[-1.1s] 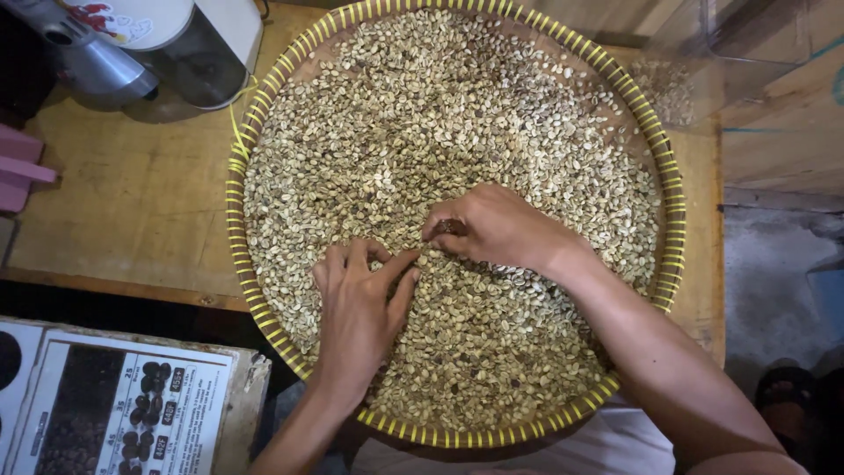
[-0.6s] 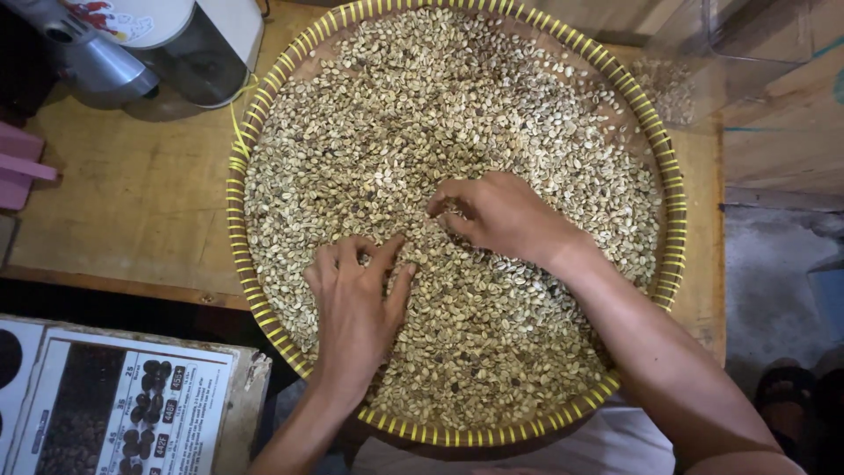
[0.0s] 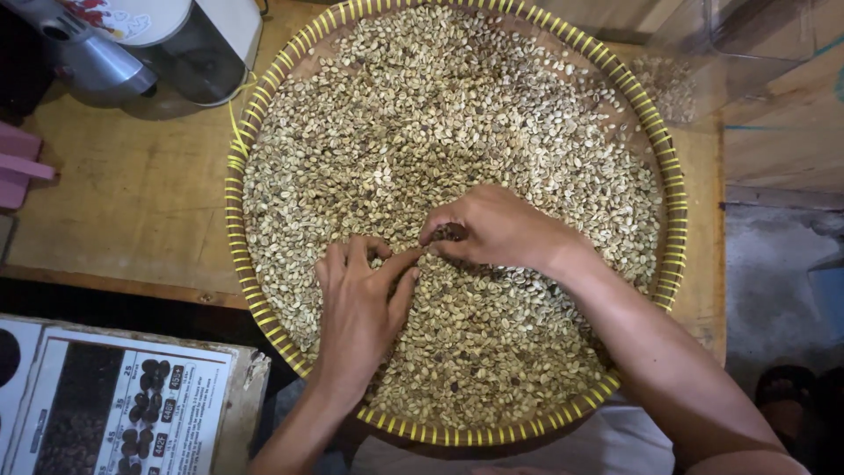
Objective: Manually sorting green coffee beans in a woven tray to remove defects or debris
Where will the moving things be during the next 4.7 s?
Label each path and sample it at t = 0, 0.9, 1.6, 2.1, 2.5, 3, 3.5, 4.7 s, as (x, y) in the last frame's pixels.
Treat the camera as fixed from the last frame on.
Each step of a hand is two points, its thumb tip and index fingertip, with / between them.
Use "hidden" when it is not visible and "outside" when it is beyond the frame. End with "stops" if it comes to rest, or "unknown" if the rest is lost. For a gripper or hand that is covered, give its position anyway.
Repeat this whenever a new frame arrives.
small handful of coffee beans: (450, 232) (451, 215) (442, 235) (437, 240) (445, 227) (456, 211) (467, 194) hidden
left hand: (414, 277)/(416, 266) (404, 271)/(402, 262) (410, 273)/(413, 261) (410, 274)/(413, 263) (407, 272)/(407, 246) (412, 274)/(409, 261) (402, 267)/(387, 235) (419, 277)/(414, 254)
right hand: (438, 255)/(425, 241) (438, 235)/(425, 227) (432, 253)/(421, 241) (432, 255)/(432, 251) (425, 253)/(437, 254) (431, 222)/(432, 227) (457, 174)/(443, 179) (433, 214)/(407, 202)

